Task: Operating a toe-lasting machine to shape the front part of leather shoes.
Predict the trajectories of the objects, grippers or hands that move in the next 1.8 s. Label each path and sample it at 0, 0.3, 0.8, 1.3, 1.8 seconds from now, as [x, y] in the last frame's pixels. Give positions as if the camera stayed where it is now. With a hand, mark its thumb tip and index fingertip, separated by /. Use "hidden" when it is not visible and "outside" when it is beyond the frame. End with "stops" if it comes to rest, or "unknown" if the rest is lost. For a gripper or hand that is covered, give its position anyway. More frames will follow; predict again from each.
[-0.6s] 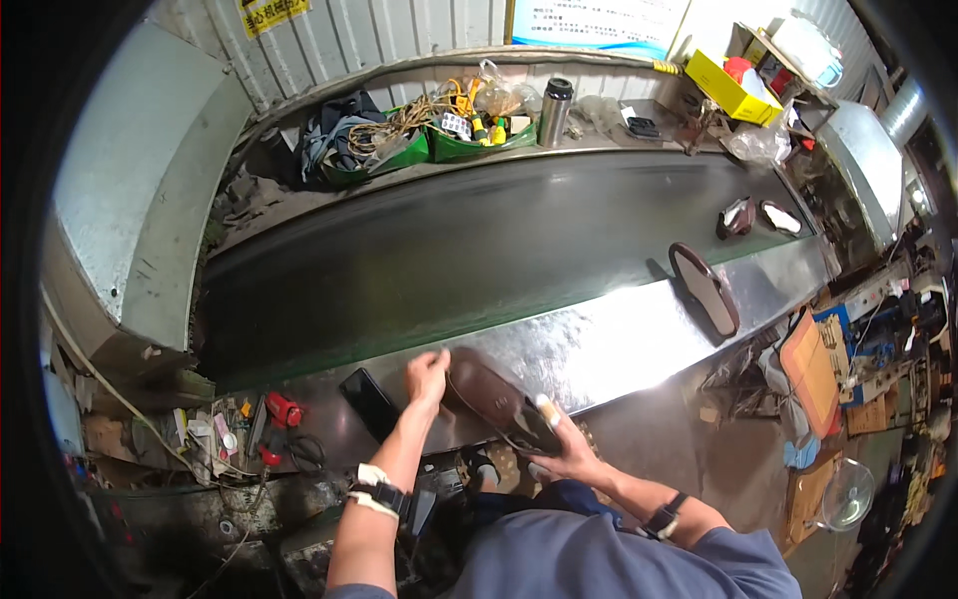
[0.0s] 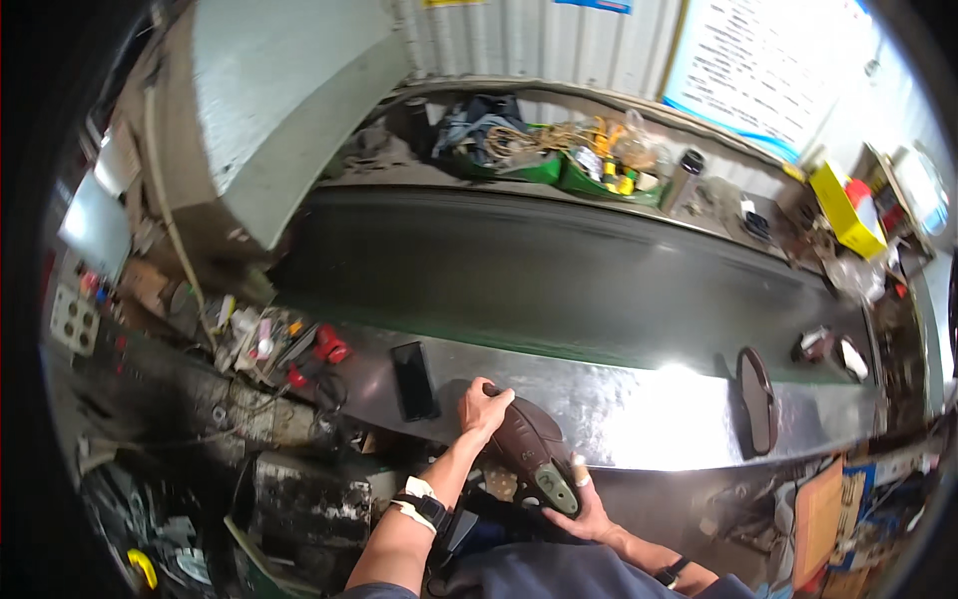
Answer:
brown leather shoe on a green last: [530, 448] [491, 478] [272, 594] [231, 590] [225, 583]
left hand: [509, 393]/[493, 388] [445, 416]/[432, 413] [199, 575]/[214, 568] outside/[230, 598] outside/[221, 588]
right hand: [547, 512]/[574, 459] [507, 452]/[509, 441] [269, 566]/[280, 569] [224, 570]/[225, 568] [217, 561]/[219, 556]

